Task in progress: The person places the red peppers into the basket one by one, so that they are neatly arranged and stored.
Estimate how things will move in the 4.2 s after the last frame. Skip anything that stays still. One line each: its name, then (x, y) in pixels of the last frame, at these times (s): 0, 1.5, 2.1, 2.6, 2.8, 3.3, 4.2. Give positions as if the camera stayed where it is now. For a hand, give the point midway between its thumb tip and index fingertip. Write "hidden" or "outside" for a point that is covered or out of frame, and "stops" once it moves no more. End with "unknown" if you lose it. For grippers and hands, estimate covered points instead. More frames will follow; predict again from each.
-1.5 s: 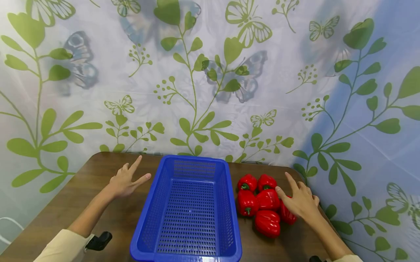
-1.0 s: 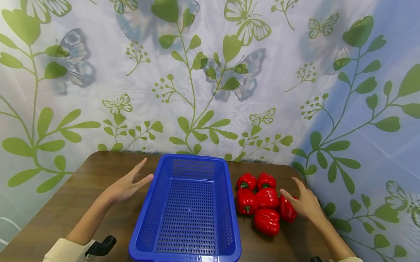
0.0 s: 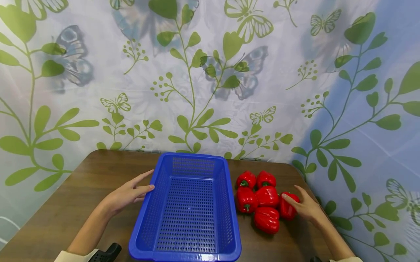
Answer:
red bell pepper: (288, 207) (292, 198) (293, 189) (288, 182) (286, 177) (271, 167) (243, 158)
right hand: (294, 190) (298, 187) (298, 182) (293, 175) (290, 171) (274, 162) (245, 154)

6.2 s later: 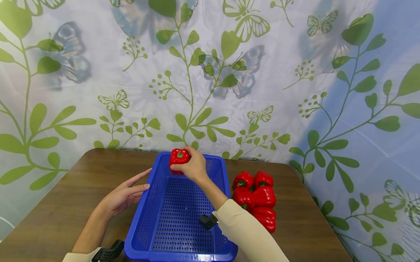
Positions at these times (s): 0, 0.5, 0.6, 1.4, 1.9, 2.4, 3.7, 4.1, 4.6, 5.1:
red bell pepper: (180, 160) (177, 166) (176, 167) (175, 173) stops
right hand: (180, 157) (178, 163) (177, 164) (177, 170) (176, 171) (177, 171) (178, 167) (180, 161) (191, 156) (207, 160)

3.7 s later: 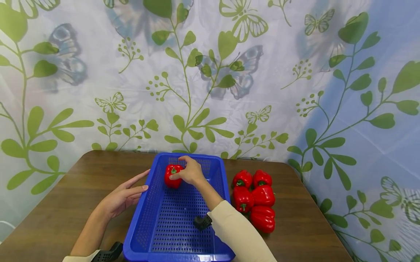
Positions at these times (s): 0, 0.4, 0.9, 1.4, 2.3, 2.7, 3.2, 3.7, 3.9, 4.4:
right hand: (177, 169) (179, 163) (190, 158) (206, 162) (233, 175) (247, 184) (258, 197) (267, 207) (268, 210) (267, 216)

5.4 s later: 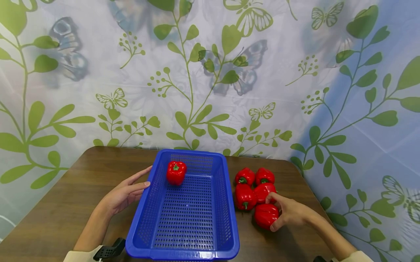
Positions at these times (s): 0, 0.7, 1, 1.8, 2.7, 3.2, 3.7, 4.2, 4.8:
red bell pepper: (267, 216) (268, 208) (264, 197) (247, 178) (229, 163) (225, 161) (221, 160) (212, 164) (207, 167)
right hand: (273, 218) (272, 207) (267, 196) (251, 177) (234, 160) (226, 156) (220, 157) (210, 161) (204, 165)

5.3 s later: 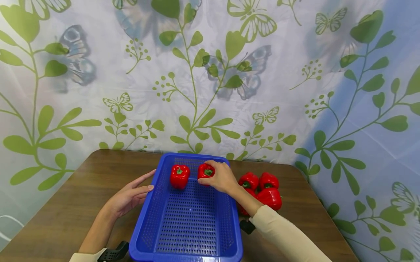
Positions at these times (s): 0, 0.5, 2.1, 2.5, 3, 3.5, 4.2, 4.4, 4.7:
right hand: (204, 172) (204, 178) (204, 179) (203, 177) (206, 173) (216, 169) (235, 165) (244, 164) (255, 166)

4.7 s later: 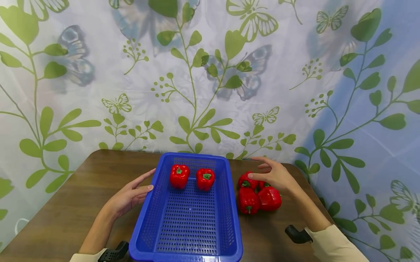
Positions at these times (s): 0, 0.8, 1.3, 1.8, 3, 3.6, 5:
red bell pepper: (269, 199) (269, 199) (269, 199) (269, 199) (272, 201) (275, 192) (252, 174)
right hand: (255, 167) (274, 181) (278, 189) (279, 196) (281, 197) (281, 186) (254, 166)

